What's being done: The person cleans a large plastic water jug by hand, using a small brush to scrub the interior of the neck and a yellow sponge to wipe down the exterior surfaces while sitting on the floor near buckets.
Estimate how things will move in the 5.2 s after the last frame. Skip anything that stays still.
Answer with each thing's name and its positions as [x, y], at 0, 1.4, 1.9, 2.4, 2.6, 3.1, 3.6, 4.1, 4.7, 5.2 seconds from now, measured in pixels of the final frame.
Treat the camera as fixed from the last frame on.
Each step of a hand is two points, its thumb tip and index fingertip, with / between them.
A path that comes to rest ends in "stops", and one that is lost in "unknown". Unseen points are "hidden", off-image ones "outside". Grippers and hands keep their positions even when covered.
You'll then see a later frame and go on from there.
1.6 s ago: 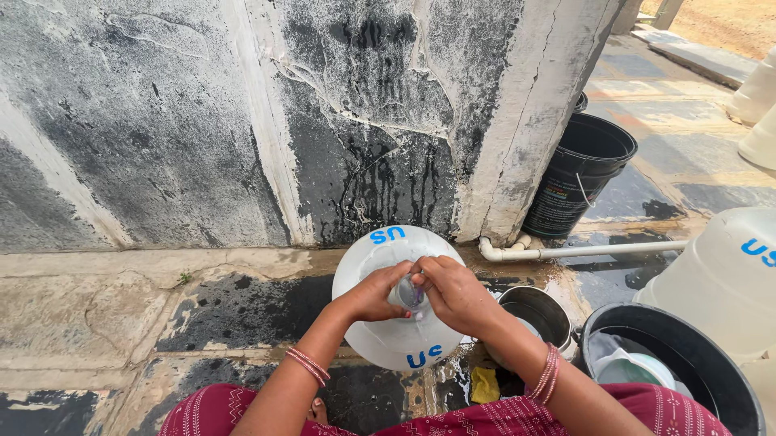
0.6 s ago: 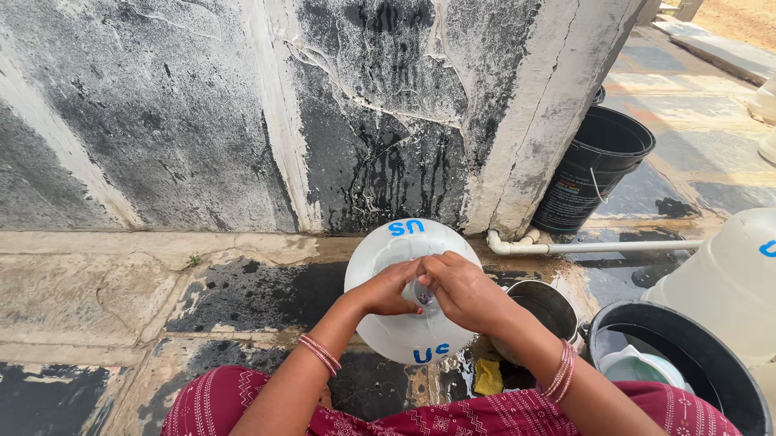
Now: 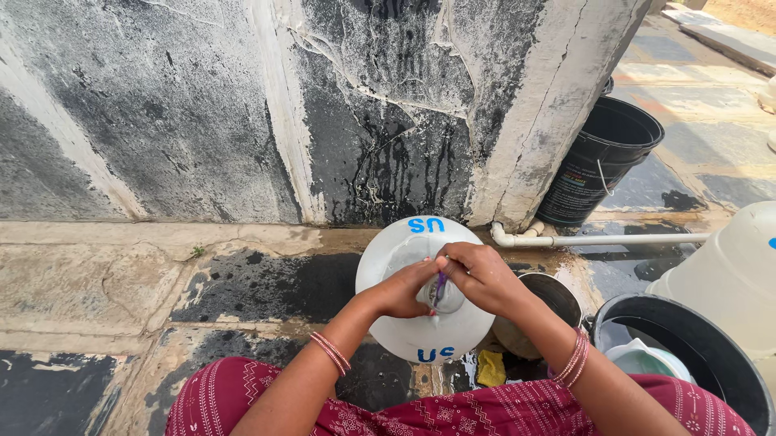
large translucent water jug with blue US lettering: [426, 291] [426, 281] [432, 290] [416, 280] [411, 282] [423, 292] [418, 281] [425, 287] stops
purple toothbrush: [440, 286] [452, 265] [443, 285] [438, 265] [433, 267] [441, 264] [449, 261] [442, 285] stops
left hand: [431, 314]/[449, 262] [448, 298]/[442, 253] [433, 319]/[452, 280] [439, 299]/[426, 250] [427, 300]/[427, 252] [425, 317]/[439, 283] [430, 300]/[439, 256] [435, 309]/[449, 263] [448, 307]/[446, 258] [429, 311]/[448, 263]
right hand: [440, 267]/[444, 270] [470, 243]/[461, 253] [447, 280]/[447, 276] [455, 249]/[442, 256] [452, 248]/[439, 256] [436, 289]/[434, 283] [469, 242]/[455, 252] [443, 271]/[442, 273] stops

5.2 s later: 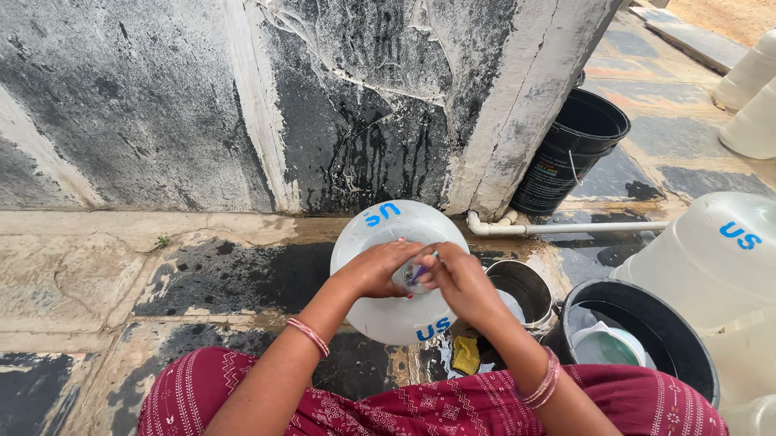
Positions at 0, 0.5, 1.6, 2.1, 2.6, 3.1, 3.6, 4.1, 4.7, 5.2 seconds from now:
purple toothbrush: [422, 270] [417, 275] [423, 271] [418, 265] [435, 249] [434, 265] [428, 268] [427, 277] [432, 268] [426, 273]
left hand: [408, 299]/[427, 251] [410, 300]/[426, 246] [405, 293]/[420, 247] [403, 291]/[420, 247] [405, 289]/[419, 245] [405, 289]/[418, 242] [421, 287]/[421, 243] [414, 300]/[424, 243] [412, 296]/[421, 246] [425, 293]/[423, 241]
right hand: [426, 263]/[419, 261] [418, 258]/[422, 254] [423, 257]/[423, 254] [424, 247]/[424, 249] [453, 227]/[446, 236] [438, 265]/[437, 262] [429, 253]/[432, 254] [428, 261]/[427, 259] [434, 254]/[435, 256] [426, 261]/[424, 257]

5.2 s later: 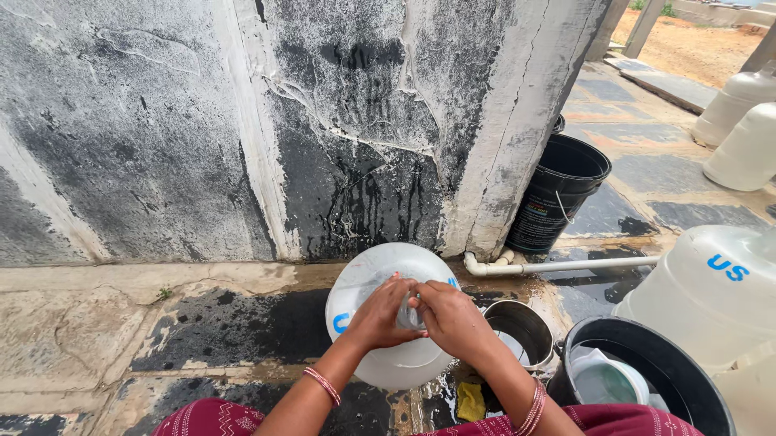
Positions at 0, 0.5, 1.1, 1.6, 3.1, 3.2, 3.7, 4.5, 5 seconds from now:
purple toothbrush: [418, 312] [421, 296] [416, 313] [411, 312] [415, 308] [415, 303] [406, 304] [415, 308] [415, 302]
left hand: [421, 333]/[417, 281] [408, 337]/[424, 282] [417, 335]/[419, 291] [409, 342]/[421, 295] [418, 326]/[410, 281] [410, 326]/[407, 280] stops
right hand: [417, 301]/[416, 297] [427, 284]/[425, 294] [416, 295]/[417, 301] [413, 307]/[411, 306] [418, 297]/[418, 296] [421, 293]/[425, 293] [410, 294]/[413, 295] [425, 293]/[423, 290] [424, 291]/[422, 288]

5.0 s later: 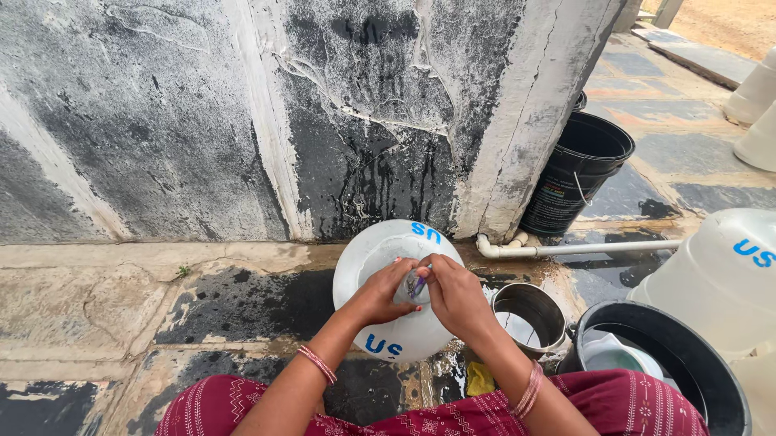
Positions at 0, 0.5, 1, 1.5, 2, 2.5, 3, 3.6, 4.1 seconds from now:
left hand: [417, 310]/[417, 262] [410, 307]/[412, 263] [424, 300]/[409, 251] [420, 312]/[433, 260] [428, 305]/[422, 258] [412, 320]/[428, 268] [423, 306]/[416, 261] [415, 317]/[428, 260] [420, 314]/[427, 265]
right hand: [429, 274]/[427, 270] [421, 263]/[423, 259] [433, 267]/[428, 264] [440, 260]/[440, 259] [444, 273]/[440, 270] [438, 270]/[438, 270] [448, 266]/[443, 265] [424, 271]/[427, 270] [433, 273]/[432, 270]

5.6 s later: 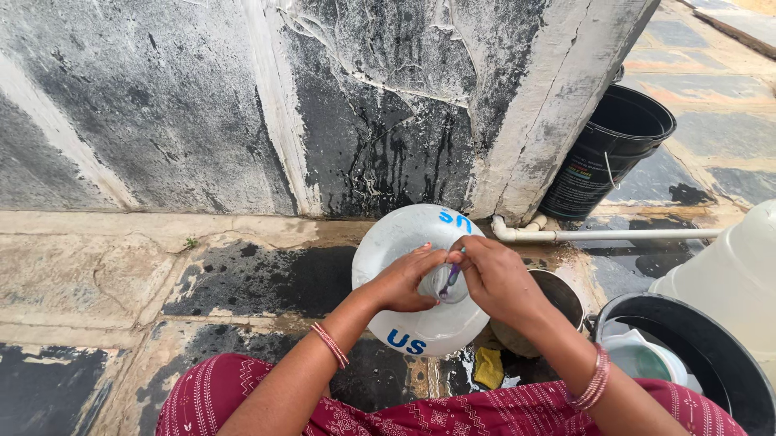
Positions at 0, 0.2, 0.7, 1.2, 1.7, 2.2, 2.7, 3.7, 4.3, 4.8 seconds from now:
purple toothbrush: [453, 274] [476, 267] [464, 279] [468, 269] [463, 281] [475, 280] [470, 272] [451, 278] [466, 275] [475, 276]
left hand: [437, 304]/[457, 258] [435, 303]/[454, 262] [434, 301]/[450, 261] [442, 302]/[435, 251] [433, 310]/[451, 264] [439, 310]/[456, 269] [441, 308]/[447, 258] [425, 317]/[449, 264] [424, 306]/[444, 266] [426, 302]/[443, 258]
right hand: [460, 256]/[460, 254] [486, 252]/[484, 253] [478, 273]/[473, 267] [479, 261]/[477, 261] [473, 273]/[470, 269] [484, 268]/[481, 264] [477, 261]/[478, 262] [459, 264]/[460, 265] [475, 262]/[475, 264] [486, 268]/[482, 268]

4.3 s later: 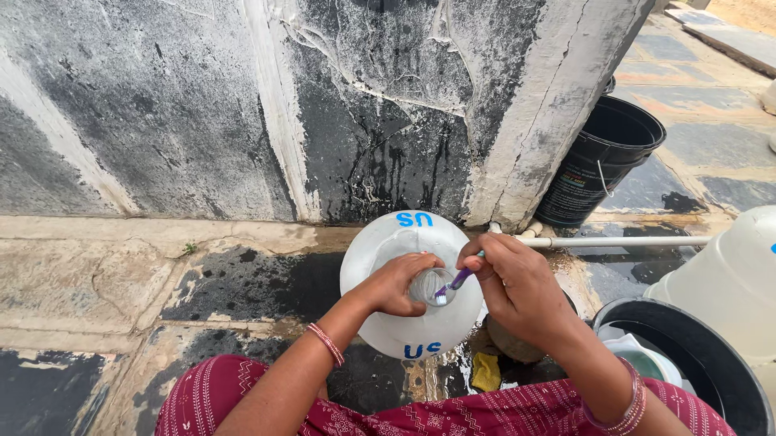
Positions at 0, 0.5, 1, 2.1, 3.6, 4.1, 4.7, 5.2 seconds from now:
large translucent water jug with blue US lettering: [412, 285] [413, 283] [413, 285] [405, 265] [387, 237] [377, 243] [374, 239] [366, 235]
purple toothbrush: [461, 277] [470, 278] [467, 277] [577, 213] hidden hidden hidden hidden
yellow sponge: [485, 372] [485, 372] [485, 372] [485, 372] [433, 223] [390, 192] [422, 206] [407, 217]
left hand: [421, 309]/[440, 269] [423, 305]/[439, 262] [427, 309]/[442, 264] [422, 293]/[428, 242] [406, 247]/[410, 212] [381, 251]/[390, 214] [369, 245]/[372, 217] [368, 231]/[359, 207]
right hand: [470, 264]/[470, 266] [480, 270]/[477, 270] [477, 268]/[472, 267] [595, 209]/[587, 217] [435, 243]/[439, 232] [395, 201]/[390, 185] [428, 201]/[430, 196] [402, 237]/[405, 211]

